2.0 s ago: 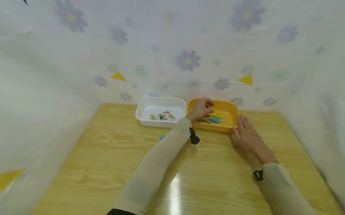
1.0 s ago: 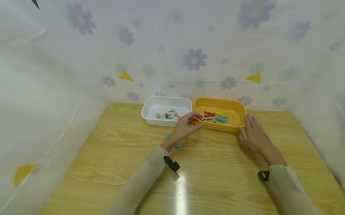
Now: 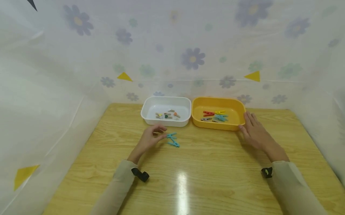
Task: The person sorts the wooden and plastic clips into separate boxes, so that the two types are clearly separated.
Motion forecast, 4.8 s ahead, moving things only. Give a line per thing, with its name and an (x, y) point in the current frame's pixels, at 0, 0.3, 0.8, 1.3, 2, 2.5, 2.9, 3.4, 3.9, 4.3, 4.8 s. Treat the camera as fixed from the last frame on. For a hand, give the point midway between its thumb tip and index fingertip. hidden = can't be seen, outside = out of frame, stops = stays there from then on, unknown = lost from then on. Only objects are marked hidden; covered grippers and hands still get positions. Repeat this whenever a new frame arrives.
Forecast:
light blue plastic clothespin: (174, 144) (174, 144) (174, 144) (174, 144) (175, 144) (175, 144) (176, 143) (180, 138) (186, 134) (192, 130) (202, 121)
left hand: (168, 133) (169, 136) (172, 141) (173, 142) (174, 143) (174, 143) (174, 142) (178, 137) (184, 133) (189, 130) (200, 121)

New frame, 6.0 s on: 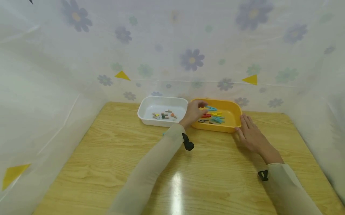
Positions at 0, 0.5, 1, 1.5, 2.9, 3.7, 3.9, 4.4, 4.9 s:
left hand: (210, 108) (211, 108) (210, 107) (210, 106) (203, 119) (179, 128) (175, 129) (170, 133) (169, 135)

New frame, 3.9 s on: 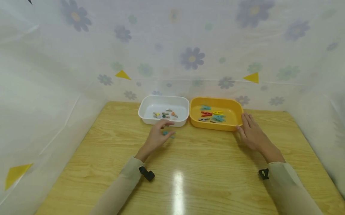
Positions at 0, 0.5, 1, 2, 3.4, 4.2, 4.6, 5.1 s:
light blue plastic clothespin: (168, 133) (168, 133) (169, 134) (170, 134) (177, 134) (194, 126) (205, 119) (216, 113)
left hand: (176, 128) (171, 132) (170, 134) (170, 134) (178, 134) (195, 127) (205, 119) (217, 113)

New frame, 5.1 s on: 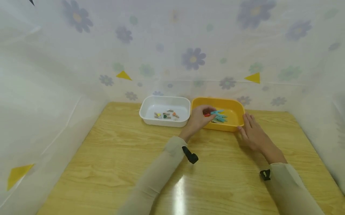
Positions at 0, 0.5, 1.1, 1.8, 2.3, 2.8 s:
light blue plastic clothespin: (217, 113) (222, 111) (228, 111) (233, 115) (231, 120) (231, 120)
left hand: (218, 114) (223, 110) (229, 112) (235, 115) (233, 114) (230, 112)

